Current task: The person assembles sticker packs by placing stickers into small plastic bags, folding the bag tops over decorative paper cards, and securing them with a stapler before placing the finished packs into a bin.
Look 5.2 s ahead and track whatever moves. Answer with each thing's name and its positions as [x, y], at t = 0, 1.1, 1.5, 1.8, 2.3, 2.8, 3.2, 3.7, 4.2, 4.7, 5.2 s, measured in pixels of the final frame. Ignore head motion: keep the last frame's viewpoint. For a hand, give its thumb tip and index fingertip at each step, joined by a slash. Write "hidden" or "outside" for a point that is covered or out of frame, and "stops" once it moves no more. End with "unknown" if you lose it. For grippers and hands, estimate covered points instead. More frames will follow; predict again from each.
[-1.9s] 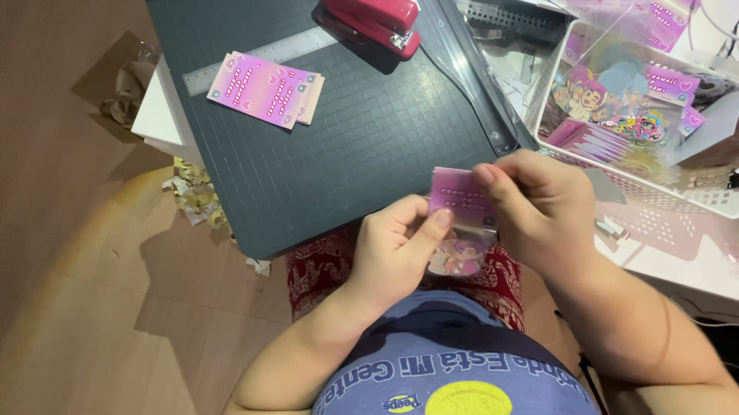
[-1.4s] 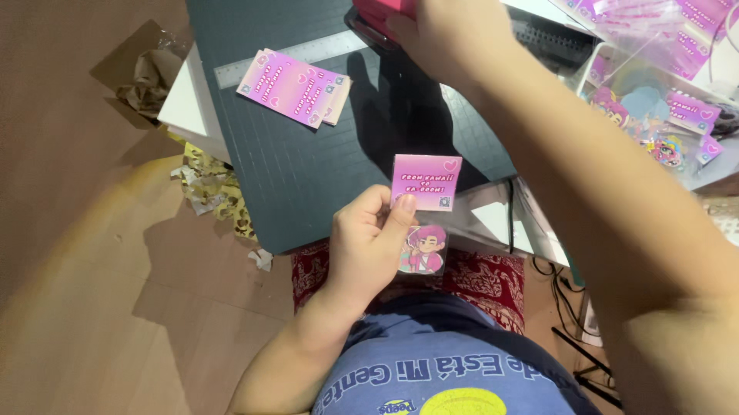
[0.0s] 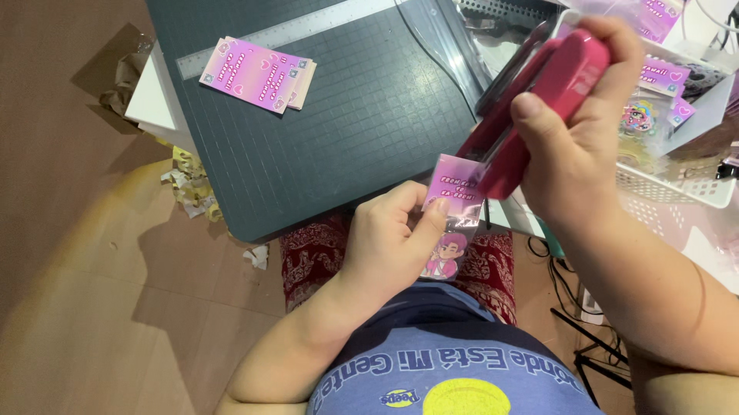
red stapler: [537, 110] [495, 163] [494, 164] [495, 166] [495, 162] [499, 154] [493, 156] [494, 157] [495, 159] [493, 157] [484, 161]
sticker bag with pink header card: [451, 214] [455, 224] [455, 225] [455, 226] [456, 224] [461, 218] [463, 223] [466, 227] [467, 226] [464, 227] [457, 236]
left hand: [442, 203]/[431, 222] [452, 210]/[442, 231] [451, 212]/[439, 234] [452, 213]/[441, 235] [456, 214]/[448, 232] [443, 203]/[441, 202] [447, 206]/[443, 203] [450, 208]/[445, 204] [450, 208]/[445, 204] [448, 208]/[445, 205] [468, 222]/[453, 188]
right hand: [525, 98]/[584, 29] [492, 135]/[501, 101] [491, 136]/[499, 103] [493, 136]/[501, 105] [491, 137]/[504, 104] [519, 120]/[519, 94] [513, 108]/[506, 103] [515, 114]/[511, 102] [514, 117]/[512, 107] [513, 116]/[510, 104] [498, 129]/[506, 104]

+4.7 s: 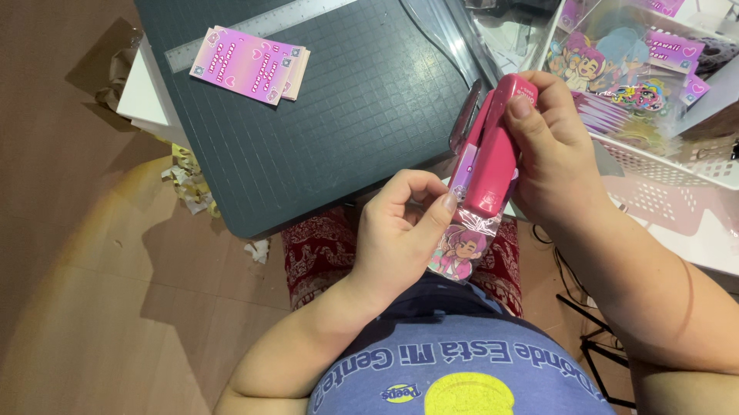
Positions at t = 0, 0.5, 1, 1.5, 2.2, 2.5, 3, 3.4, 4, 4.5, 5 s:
red stapler: [497, 143] [487, 147] [469, 139] [414, 94] [395, 96] stops
sticker bag with pink header card: [468, 217] [460, 226] [469, 208] [442, 202] [470, 187] [522, 215] [569, 223] outside [640, 107] [629, 123] [623, 118]
left hand: [451, 198]/[447, 195] [472, 212]/[455, 176] [454, 205]/[445, 178] [446, 224]/[411, 150] [459, 214]/[457, 194] [521, 239]/[524, 220] [535, 210]/[531, 212] [627, 150]/[606, 89] [603, 176]/[600, 134] [564, 127]/[597, 96] [570, 146]/[590, 89]
right hand: [517, 99]/[513, 87] [502, 114]/[509, 87] [467, 116]/[484, 76] [394, 54]/[408, 38] [480, 187]/[466, 170] [533, 213]/[533, 215] [531, 255]/[525, 228] [725, 114]/[722, 103] [669, 117]/[635, 94] [648, 137]/[636, 137] [634, 133]/[634, 112]

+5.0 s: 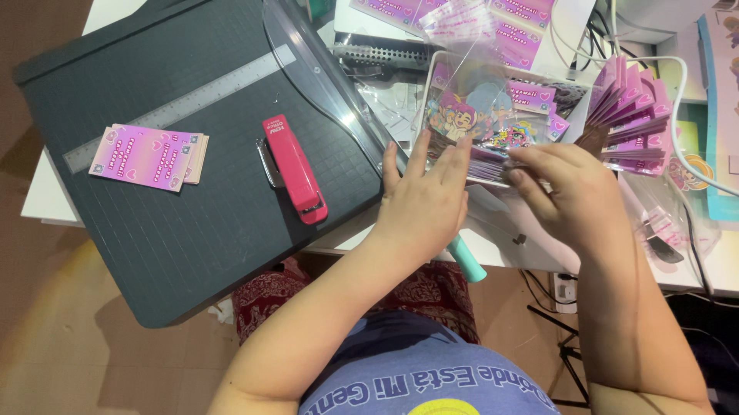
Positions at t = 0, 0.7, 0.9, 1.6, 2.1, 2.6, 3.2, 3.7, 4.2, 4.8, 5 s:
bunch of bagged character stickers: [471, 105] [471, 105] [467, 99] [502, 88] [466, 101] [475, 98] [483, 98] [477, 104] [458, 105] stops
clear bag with yellow-backed sticker: hidden hidden hidden hidden hidden hidden hidden [515, 106] [440, 196] [374, 232] [374, 254]
left hand: [463, 191]/[466, 141] [473, 216]/[471, 171] [466, 223]/[466, 189] [439, 161]/[404, 108] [459, 127]/[453, 100] [440, 93]/[453, 101] [439, 103]/[441, 66] [471, 107]/[446, 57] [422, 182]/[423, 128] [363, 238]/[354, 236] [359, 258]/[368, 248]
right hand: [513, 174]/[510, 154] [470, 111]/[512, 80] [446, 115]/[529, 38] [515, 93]/[533, 52] [478, 108]/[484, 77] [488, 111]/[504, 66] [503, 105]/[537, 55] [522, 81]/[571, 24] [471, 141]/[494, 57] [403, 254]/[421, 214] [366, 301]/[377, 244]

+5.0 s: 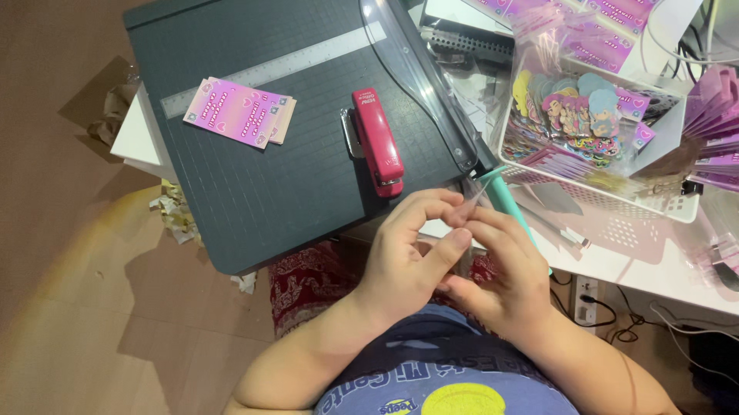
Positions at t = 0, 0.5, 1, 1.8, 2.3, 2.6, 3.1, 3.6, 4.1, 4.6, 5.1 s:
red stapler: [376, 141] [376, 141] [365, 128] [339, 57] stops
clear bag with yellow-backed sticker: [462, 231] [425, 227] [362, 233] [378, 226] [395, 239] [395, 239] [398, 240] [352, 195] [354, 166] [346, 165] [319, 175]
left hand: [458, 230]/[458, 224] [421, 214]/[411, 192] [342, 208]/[343, 201] [375, 199]/[382, 194] [402, 216]/[408, 206] [404, 220]/[412, 208] [397, 216]/[408, 205] [367, 144]/[366, 131] [381, 148]/[373, 132] [388, 152]/[379, 136] [362, 156]/[358, 133]
right hand: [443, 276]/[461, 223] [457, 234]/[446, 224] [388, 167]/[355, 144] [405, 140]/[402, 127] [416, 214]/[414, 200] [418, 220]/[420, 210] [449, 192]/[447, 198] [517, 149]/[523, 151] [541, 190]/[538, 164] [549, 212]/[532, 207] [643, 197]/[580, 210]

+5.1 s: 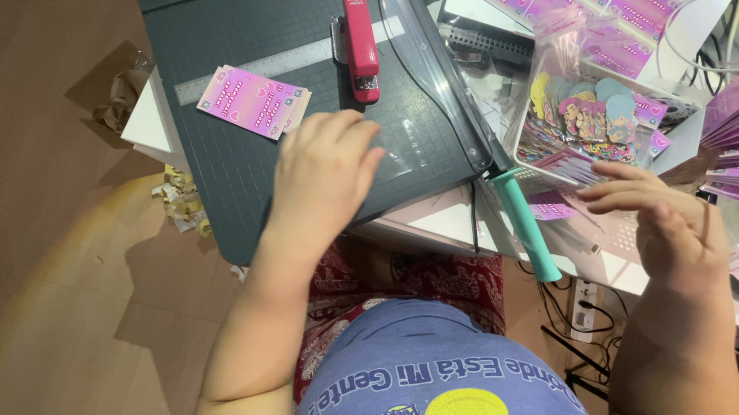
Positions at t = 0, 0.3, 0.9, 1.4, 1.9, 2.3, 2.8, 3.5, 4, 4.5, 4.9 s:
pink printed header card: [247, 101] [247, 101] [250, 104] [372, 216] [423, 243] [441, 245] [452, 262] [452, 277] [447, 267] [441, 256] [450, 257]
left hand: [379, 153]/[376, 129] [291, 125]/[283, 104] [272, 128]/[267, 124] [327, 177]/[335, 158] [395, 202]/[405, 195] [420, 226]/[428, 219] [440, 247]/[451, 233] [447, 257]/[457, 247] [436, 249]/[445, 237] [425, 235]/[433, 227] [423, 233]/[436, 241]
right hand: [662, 207]/[594, 217] [694, 194]/[616, 182] [570, 273]/[553, 248] [490, 264]/[473, 234] [463, 267]/[447, 247] [465, 250]/[471, 242] [468, 250]/[478, 225] [476, 251]/[473, 249] [467, 257]/[460, 271] [445, 295]/[483, 233] [464, 261]/[466, 256]

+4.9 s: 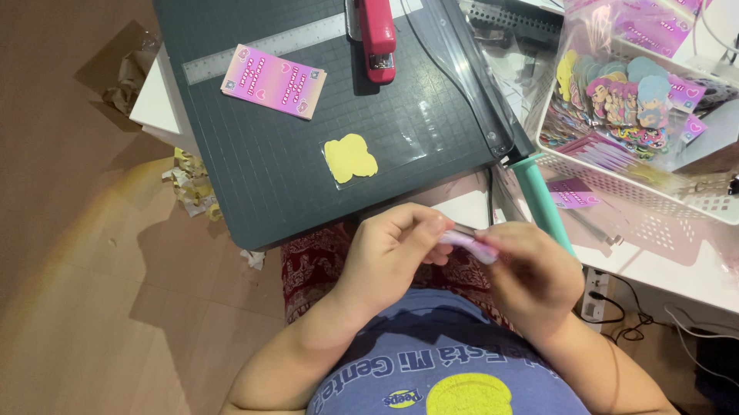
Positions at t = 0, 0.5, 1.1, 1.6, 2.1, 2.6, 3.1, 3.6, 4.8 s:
pink printed header card: [466, 243] [472, 232] [477, 242] [475, 242] [473, 243] [463, 250] [456, 278] [454, 280] [304, 173]
left hand: [437, 219]/[451, 227] [450, 226]/[450, 217] [461, 240]/[463, 226] [455, 235]/[458, 224] [450, 232]/[452, 228] [448, 231]/[448, 236] [455, 246]/[456, 247] [454, 245]/[455, 250] [262, 176]/[274, 164]
right hand: [479, 249]/[481, 244] [473, 235]/[483, 222] [490, 227]/[490, 222] [491, 230]/[493, 226] [499, 228]/[495, 226] [479, 236]/[480, 230] [461, 253]/[463, 259] [458, 256]/[465, 261] [365, 211]/[357, 171]

